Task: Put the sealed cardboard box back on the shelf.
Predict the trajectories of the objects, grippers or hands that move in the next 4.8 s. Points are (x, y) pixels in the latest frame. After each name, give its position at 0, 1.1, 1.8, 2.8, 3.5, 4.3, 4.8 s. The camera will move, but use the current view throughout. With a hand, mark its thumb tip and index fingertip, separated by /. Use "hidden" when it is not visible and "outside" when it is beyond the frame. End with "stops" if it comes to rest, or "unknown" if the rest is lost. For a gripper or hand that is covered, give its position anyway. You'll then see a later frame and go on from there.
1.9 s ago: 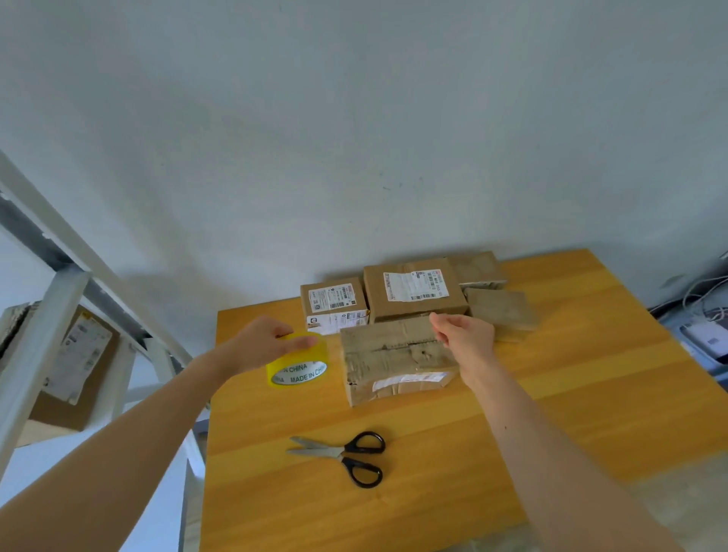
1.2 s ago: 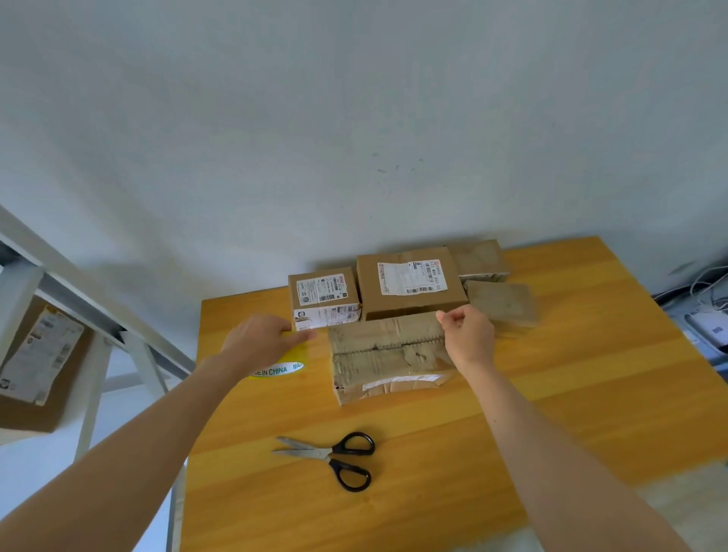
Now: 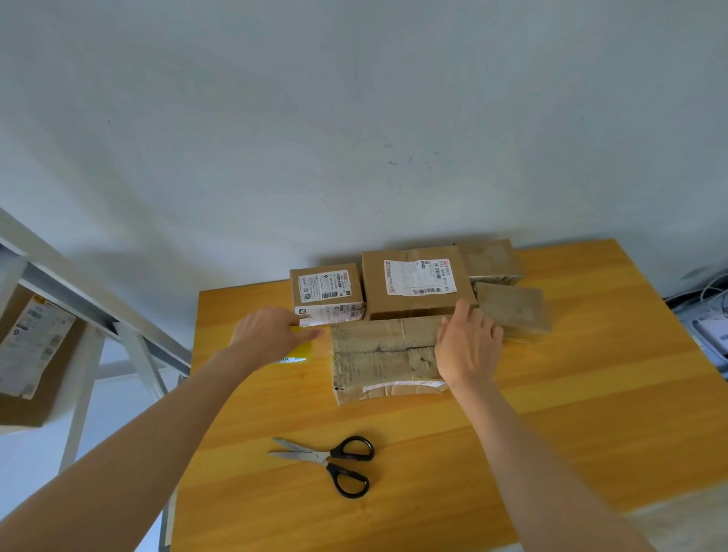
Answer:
yellow tape roll: (289, 346) (286, 353) (278, 357) (273, 373) (275, 370) (274, 369) (277, 357)
black-handled scissors: (328, 458) (328, 458) (328, 458) (328, 463) (341, 441) (340, 404) (342, 402)
left hand: (323, 323)/(290, 339) (301, 341)/(295, 343) (311, 344)/(290, 348) (311, 366)/(309, 349) (308, 363)/(305, 347) (307, 363)/(303, 348) (292, 364)/(293, 354)
right hand: (446, 316)/(464, 305) (318, 379)/(332, 320) (318, 378)/(336, 321) (350, 472)/(349, 444) (318, 451)/(353, 463) (318, 408)/(343, 436) (316, 398)/(337, 425)

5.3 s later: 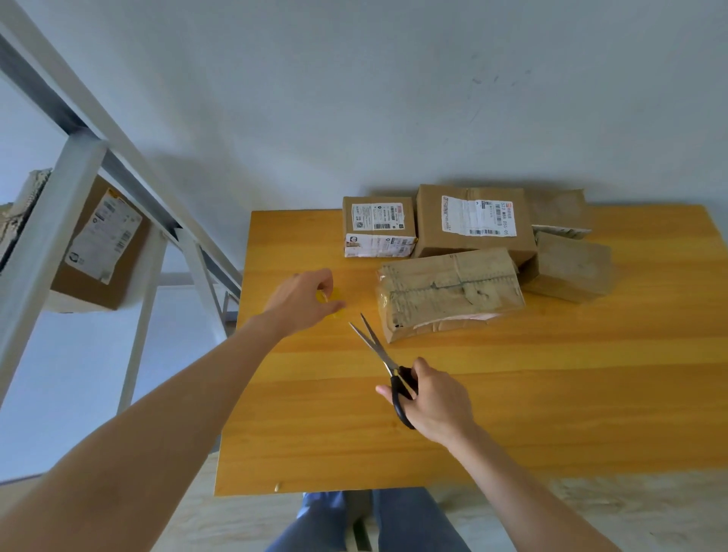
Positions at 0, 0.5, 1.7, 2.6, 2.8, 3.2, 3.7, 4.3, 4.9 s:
yellow tape roll: (316, 298) (340, 320) (326, 342) stops
black-handled scissors: (392, 370) (404, 389) stops
left hand: (344, 300)/(325, 295) (353, 322)/(359, 295) (435, 298)/(417, 264) (431, 247)/(419, 239) (430, 244)/(416, 254) (429, 242)/(416, 255) (427, 242)/(416, 250) (389, 249)/(379, 225) (439, 299)/(430, 273)
right hand: (377, 381)/(412, 382) (409, 400)/(420, 370) (421, 321)/(427, 275) (450, 251)/(455, 231) (443, 247)/(448, 252) (439, 241)/(445, 261) (445, 244)/(457, 251) (481, 260)/(490, 233) (443, 304)/(442, 269)

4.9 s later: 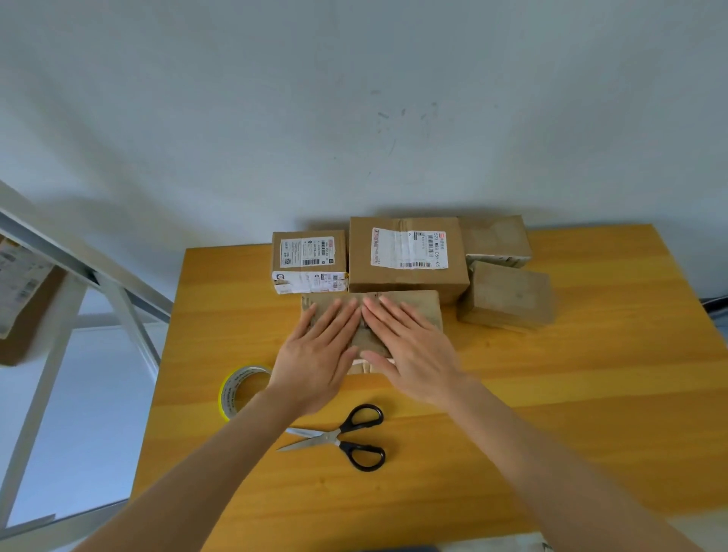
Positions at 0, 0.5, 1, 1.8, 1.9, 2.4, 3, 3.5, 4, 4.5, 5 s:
yellow tape roll: (248, 394) (248, 394) (248, 394) (248, 394) (248, 394) (248, 394) (249, 397) (254, 395) (247, 393) (221, 399) (214, 384)
left hand: (356, 343)/(354, 312) (358, 352)/(347, 315) (358, 357)/(322, 296) (339, 362)/(315, 309) (340, 360)/(309, 304) (328, 362)/(313, 306) (249, 409)/(255, 394) (246, 419)/(259, 405) (247, 412)/(260, 402) (218, 407)/(218, 404) (212, 369)/(190, 384)
right hand: (362, 348)/(367, 307) (378, 355)/(378, 307) (381, 355)/(404, 299) (389, 364)/(381, 313) (392, 365)/(381, 309) (382, 375)/(371, 314) (315, 446)/(304, 400) (279, 414)/(291, 377) (286, 397)/(285, 380) (256, 387)/(252, 377) (245, 360)/(247, 351)

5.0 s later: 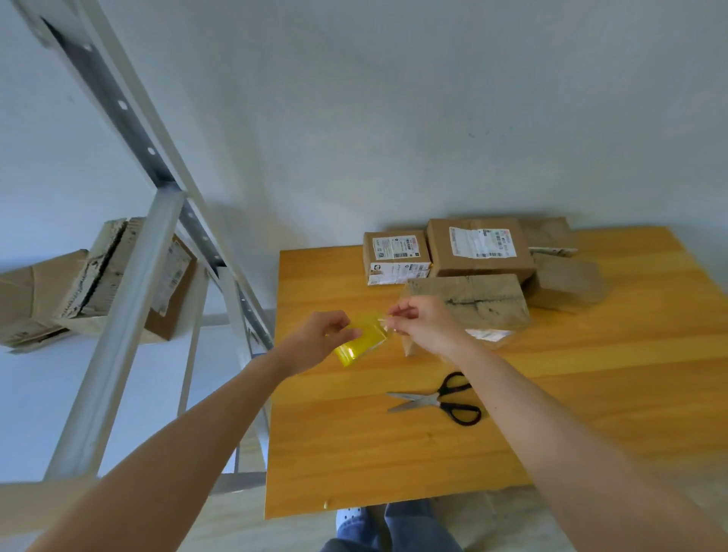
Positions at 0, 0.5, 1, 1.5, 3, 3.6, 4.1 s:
worn cardboard box with taped seam: (469, 310) (469, 310) (469, 310) (469, 310) (462, 306) (443, 298) (478, 297)
yellow tape roll: (361, 340) (362, 331) (354, 314) (356, 316) (363, 314) (374, 275) (429, 262)
left hand: (358, 328)/(342, 340) (373, 292)/(347, 313) (380, 299)/(342, 300) (382, 299)/(355, 314) (373, 331)/(370, 301) (352, 275)/(368, 237) (406, 256)/(416, 226)
right hand: (387, 319)/(387, 313) (406, 287)/(407, 289) (436, 283)/(435, 295) (433, 291)/(436, 299) (405, 340)/(395, 268) (405, 304)/(430, 228) (464, 304)/(485, 236)

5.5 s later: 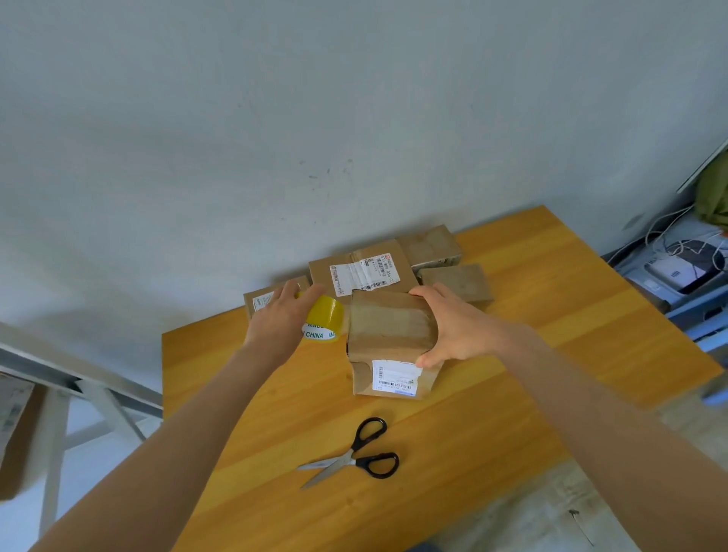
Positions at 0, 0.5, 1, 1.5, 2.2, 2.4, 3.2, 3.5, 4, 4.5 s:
worn cardboard box with taped seam: (392, 343) (392, 343) (390, 353) (335, 362) (339, 369) (342, 371) (349, 365) stops
yellow tape roll: (320, 319) (327, 325) (327, 330) (284, 317) (335, 322) (363, 326) (382, 335) (305, 330) (298, 334) (294, 334)
left hand: (299, 320)/(319, 282) (304, 322)/(323, 287) (305, 327)/(327, 283) (256, 315)/(255, 256) (308, 327)/(309, 299) (338, 330)/(332, 306) (351, 337)/(352, 313) (282, 331)/(291, 295) (263, 339)/(275, 304) (262, 340)/(271, 311)
right hand: (414, 364)/(408, 286) (405, 371)/(407, 279) (337, 372)/(345, 280) (298, 364)/(309, 275) (352, 380)/(345, 300) (371, 382)/(368, 307) (385, 387)/(382, 320) (394, 383)/(388, 311) (392, 379)/(384, 304) (370, 378)/(360, 310)

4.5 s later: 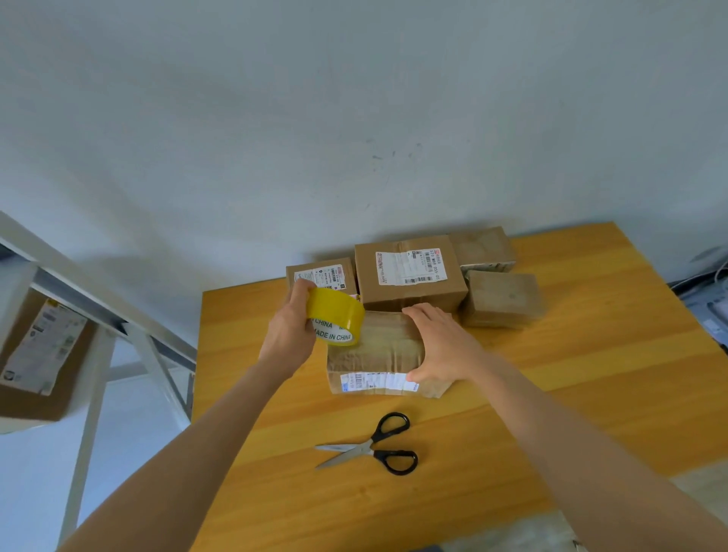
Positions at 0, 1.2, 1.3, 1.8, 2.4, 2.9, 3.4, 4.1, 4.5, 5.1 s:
worn cardboard box with taped seam: (387, 354) (383, 351) (381, 350) (386, 349) (313, 335) (322, 349) (355, 363) (360, 347) stops
yellow tape roll: (334, 316) (302, 345) (303, 348) (303, 351) (259, 285) (303, 295) (363, 313) (297, 300) (278, 308) (285, 325)
left hand: (303, 317)/(315, 290) (278, 350)/(292, 316) (281, 353)/(293, 318) (278, 355)/(298, 305) (220, 285)/(234, 237) (269, 286)/(282, 236) (339, 312)/(335, 271) (274, 302)/(296, 254) (245, 315)/(281, 265) (258, 330)/(290, 278)
right hand: (403, 375)/(402, 303) (394, 378)/(392, 303) (369, 376)/(371, 300) (328, 378)/(328, 306) (302, 343)/(312, 260) (336, 362)/(345, 277) (363, 375)/(366, 289) (383, 372)/(381, 291) stops

